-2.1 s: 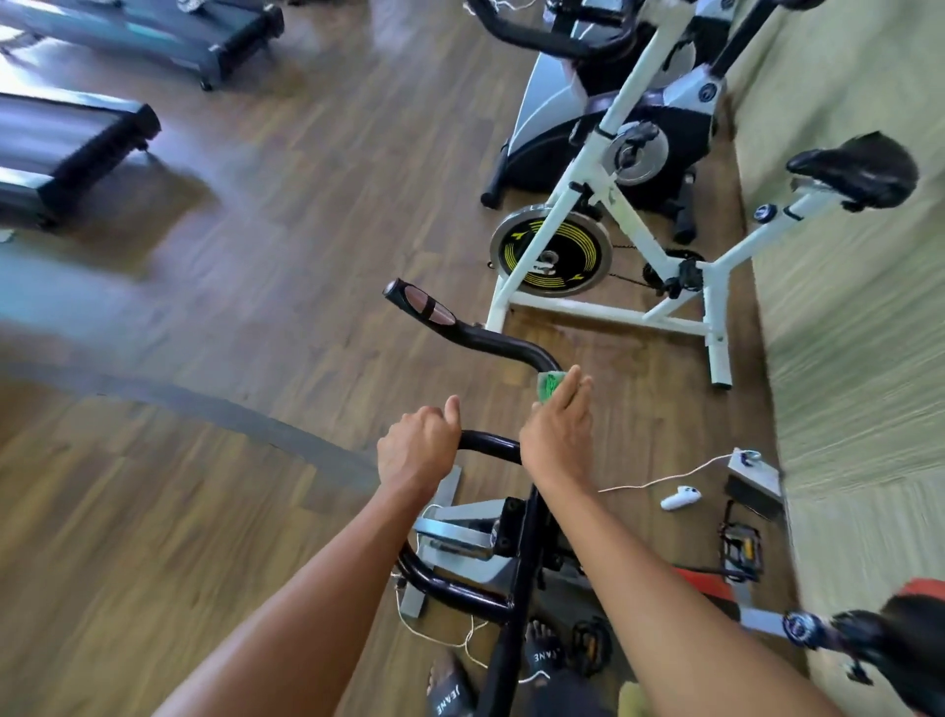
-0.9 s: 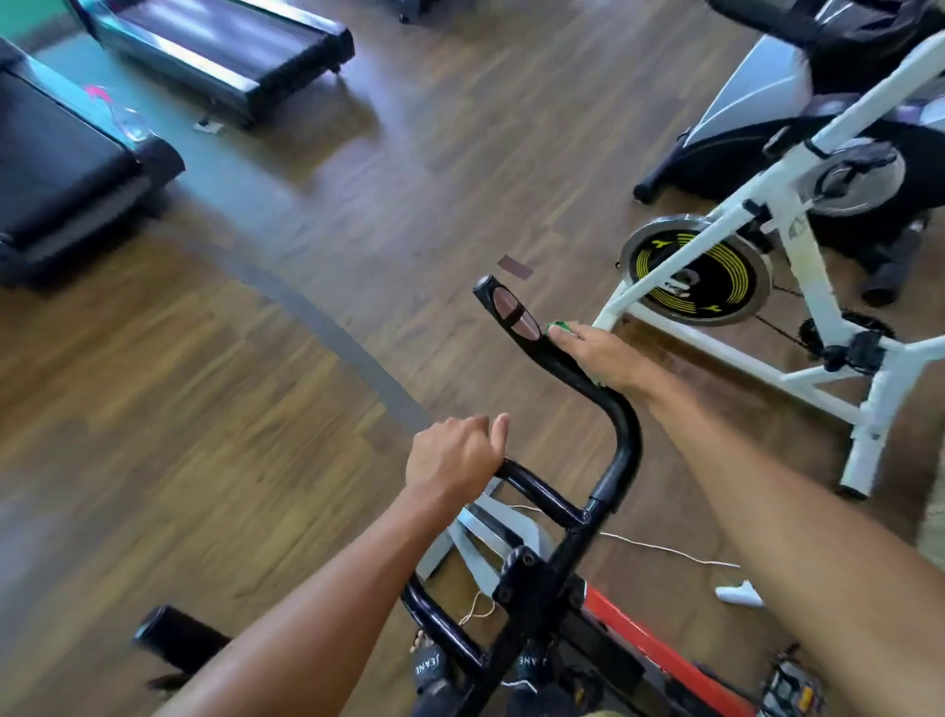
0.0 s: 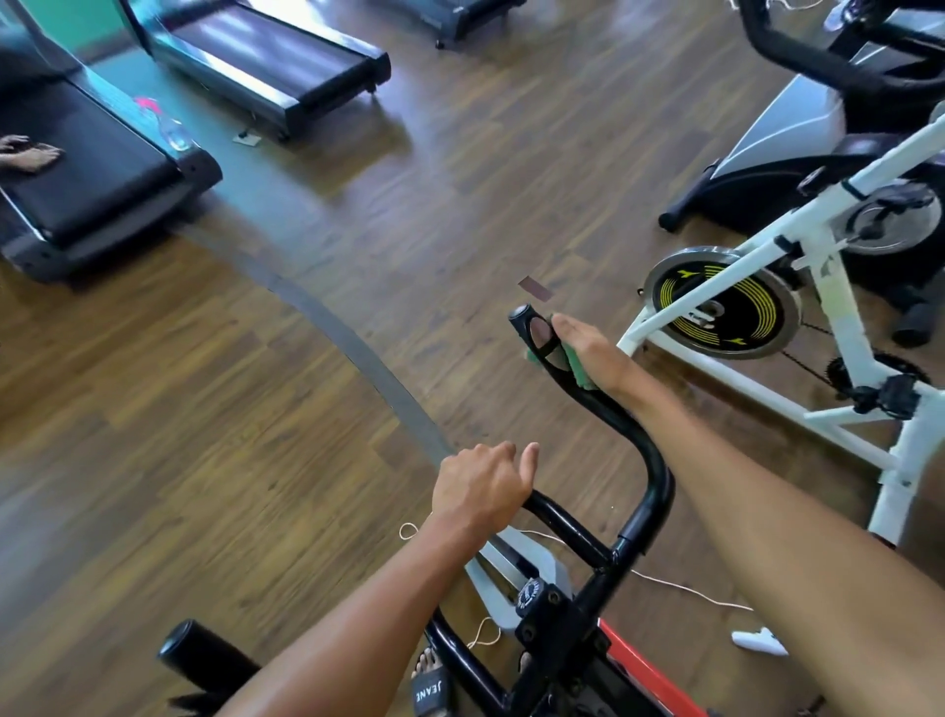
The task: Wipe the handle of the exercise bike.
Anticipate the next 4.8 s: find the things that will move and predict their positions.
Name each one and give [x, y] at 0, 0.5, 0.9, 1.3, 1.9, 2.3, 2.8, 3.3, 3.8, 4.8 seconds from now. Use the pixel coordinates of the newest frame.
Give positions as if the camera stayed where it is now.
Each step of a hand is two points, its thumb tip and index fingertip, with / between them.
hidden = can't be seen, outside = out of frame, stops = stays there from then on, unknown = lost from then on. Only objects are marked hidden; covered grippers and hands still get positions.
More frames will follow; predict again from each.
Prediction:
folded green checked cloth: [573, 365] [664, 414] [674, 513] [633, 510] [491, 385] [509, 307] [529, 349] [585, 410] [647, 472] [648, 560]
left hand: [535, 441]/[505, 480] [535, 442]/[513, 477] [535, 444]/[517, 480] [554, 440]/[552, 452] [506, 373]/[512, 370] [487, 290]/[517, 306] [541, 325]/[536, 326] [593, 383]/[602, 402] [676, 475]/[653, 488] [667, 539]/[674, 527]
right hand: [550, 315]/[535, 339] [638, 391]/[638, 415] [650, 498]/[655, 515] [639, 493]/[642, 479] [549, 330]/[544, 311] [531, 319]/[525, 305] [542, 314]/[533, 306] [662, 435]/[646, 435] [672, 440]/[652, 432] [704, 536]/[626, 489]

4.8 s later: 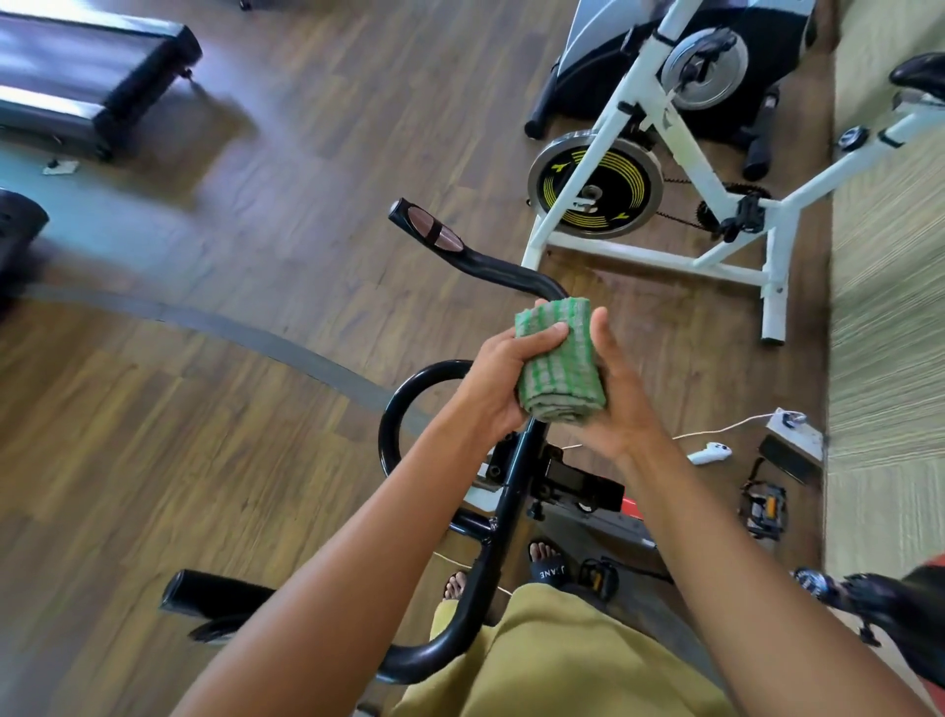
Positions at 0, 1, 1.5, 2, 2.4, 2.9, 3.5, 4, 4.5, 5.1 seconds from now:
folded green checked cloth: [560, 359] [516, 389] [513, 358] [484, 365] [431, 372] [399, 423] [409, 477] [444, 493] [465, 508] [416, 512]
left hand: [569, 337]/[575, 331] [405, 366]/[430, 385] [404, 363]/[430, 379] [400, 363]/[427, 380] [349, 401]/[382, 413] [345, 494]/[337, 519] [399, 572]/[371, 612] [396, 573]/[363, 632] stops
right hand: [585, 308]/[528, 313] [510, 407]/[542, 352] [508, 369]/[520, 316] [446, 378]/[453, 342] [390, 394]/[394, 362] [360, 456]/[359, 421] [376, 519]/[371, 469] [407, 547]/[391, 495] [432, 581]/[413, 518] [419, 539]/[377, 491]

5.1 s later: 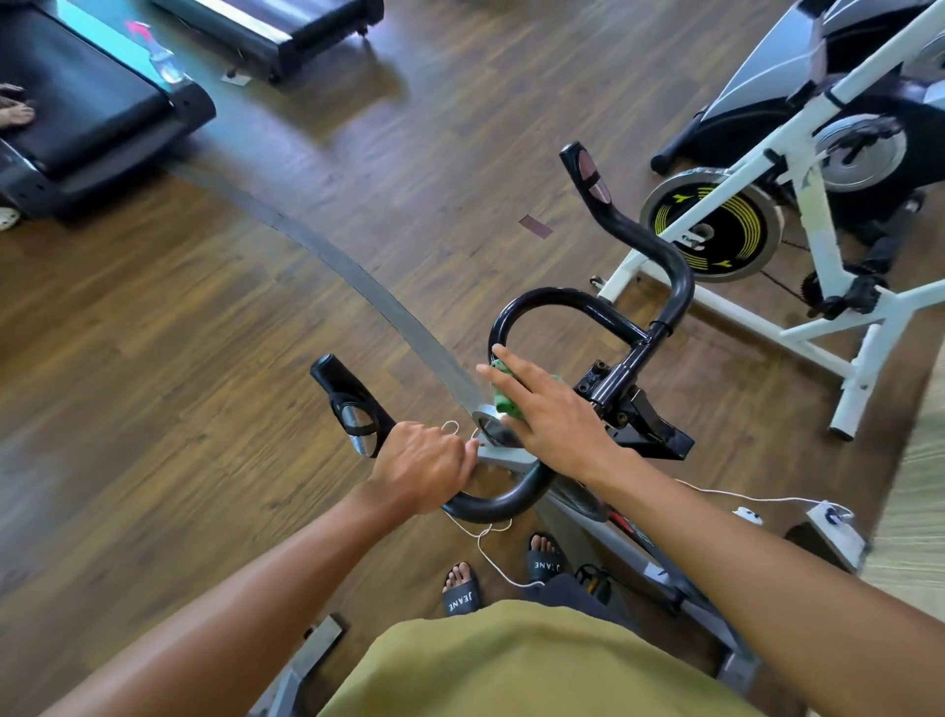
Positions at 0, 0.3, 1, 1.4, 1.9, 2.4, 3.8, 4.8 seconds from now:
folded green checked cloth: [508, 393] [515, 396] [469, 486] [413, 464] [329, 364] [319, 388] [452, 475] [498, 499]
left hand: [479, 433]/[436, 468] [481, 430]/[437, 468] [369, 393]/[323, 343] [353, 396]/[319, 351] [341, 400]/[318, 352] [303, 390]/[321, 356] [320, 377]/[326, 355] [321, 378]/[327, 357]
right hand: [502, 418]/[483, 363] [524, 426]/[497, 352] [454, 512]/[447, 450] [405, 487]/[414, 425] [312, 380]/[330, 327] [311, 401]/[335, 339] [412, 505]/[403, 461] [449, 533]/[446, 479]

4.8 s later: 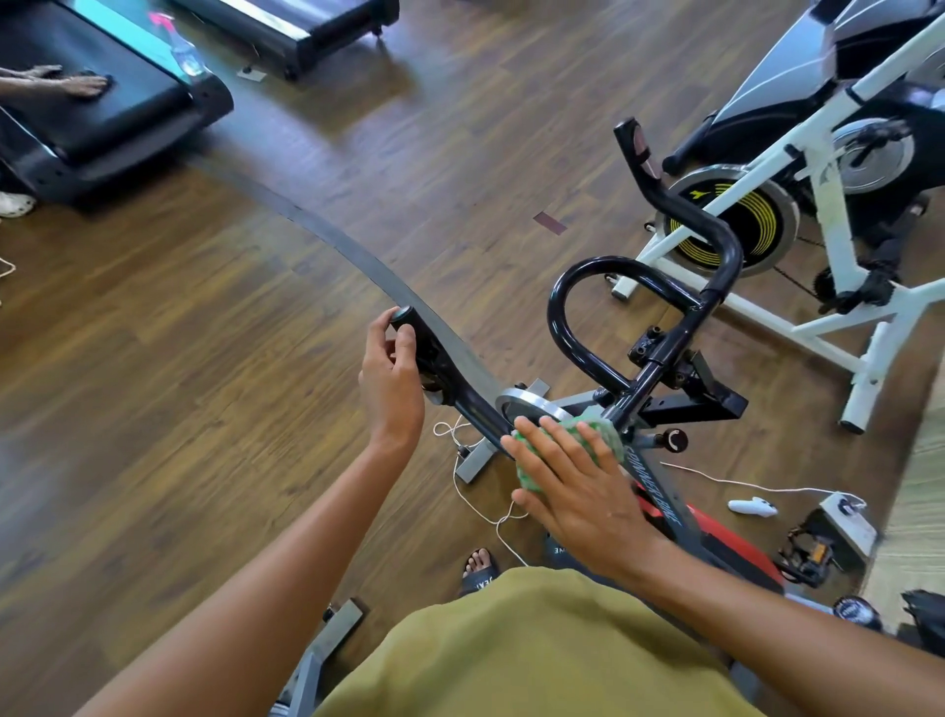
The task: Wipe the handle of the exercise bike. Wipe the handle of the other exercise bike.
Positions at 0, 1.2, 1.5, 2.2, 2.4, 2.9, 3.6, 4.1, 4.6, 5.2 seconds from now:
folded green checked cloth: [569, 448] [563, 403] [455, 366] [209, 286] [213, 256] [297, 161] [348, 107] [360, 84] [450, 37] outside
left hand: [402, 328]/[405, 310] [427, 332]/[391, 305] [410, 300]/[396, 287] [200, 243]/[244, 240] [209, 216]/[242, 214] [301, 133]/[325, 142] [359, 85]/[378, 101] [373, 66]/[386, 74] [464, 17]/[476, 34] outside
right hand: [521, 481]/[516, 430] [532, 385]/[527, 381] [444, 341]/[421, 322] [204, 266]/[191, 236] [218, 226]/[216, 203] [310, 132]/[311, 130] [361, 89]/[365, 86] [379, 67]/[382, 67] [466, 17]/[472, 14] outside

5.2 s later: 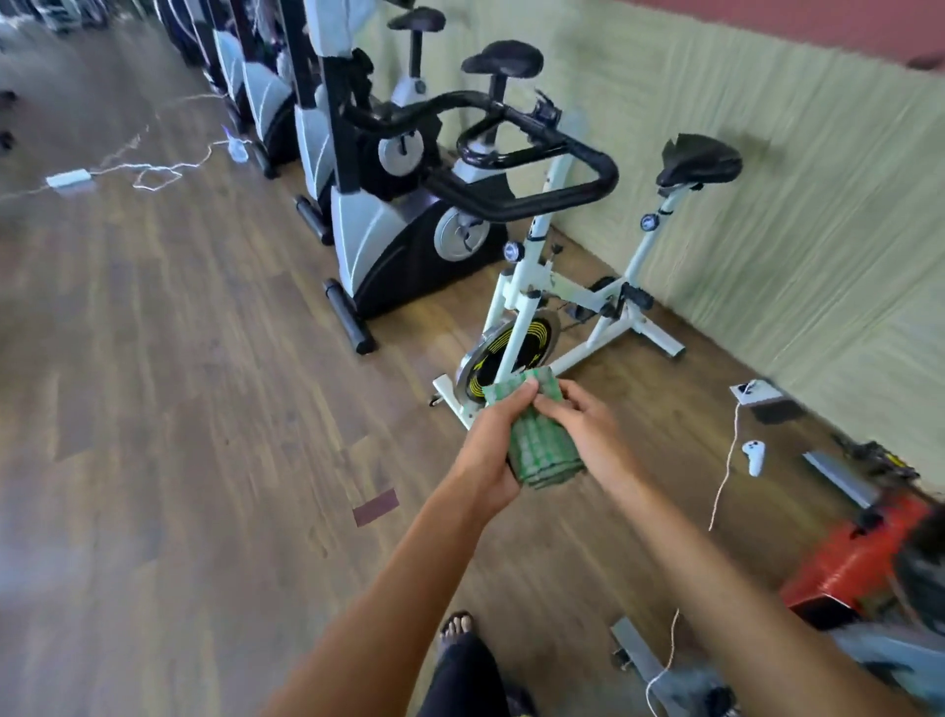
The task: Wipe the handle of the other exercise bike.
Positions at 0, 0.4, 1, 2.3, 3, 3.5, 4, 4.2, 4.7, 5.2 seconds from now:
folded green checked cloth: [536, 427] [573, 262] [531, 130] [454, 212] [459, 202] [463, 195] [497, 219] [517, 220] [568, 216] [600, 212]
left hand: [540, 389]/[556, 393] [584, 229]/[601, 241] [529, 99]/[542, 108] [417, 168]/[416, 208] [439, 164]/[431, 208] [452, 153]/[438, 195] [480, 186]/[482, 222] [501, 188]/[506, 225] [556, 194]/[552, 220] [593, 194]/[569, 227]
right hand: [532, 397]/[524, 383] [572, 240]/[571, 229] [524, 111]/[516, 106] [437, 177]/[425, 174] [439, 190]/[437, 193] [439, 188]/[439, 185] [443, 185]/[444, 182] [468, 196]/[465, 195] [592, 183]/[596, 189] [594, 175]/[600, 171]

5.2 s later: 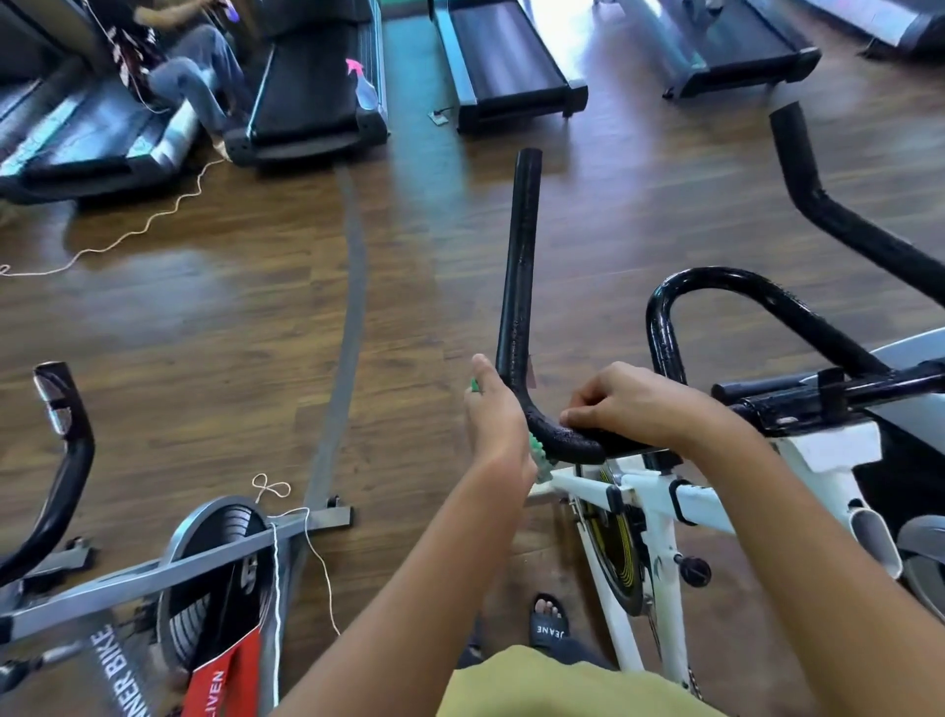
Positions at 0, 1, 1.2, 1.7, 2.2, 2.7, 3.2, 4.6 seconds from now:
folded green checked cloth: [511, 424] [506, 434] [500, 432] [493, 398] [483, 312] [537, 205] [565, 190] [498, 235]
left hand: [473, 350]/[503, 373] [496, 399]/[511, 415] [491, 401]/[506, 415] [487, 328]/[513, 358] [497, 230]/[499, 272] [533, 174]/[547, 168] [512, 140]/[525, 143] [519, 149]/[526, 162]
right hand: [559, 417]/[577, 441] [558, 417]/[584, 440] [558, 418]/[582, 440] [559, 418]/[575, 438] [536, 324]/[529, 326] [586, 151]/[527, 166] [575, 141]/[570, 139] [485, 250]/[520, 199]

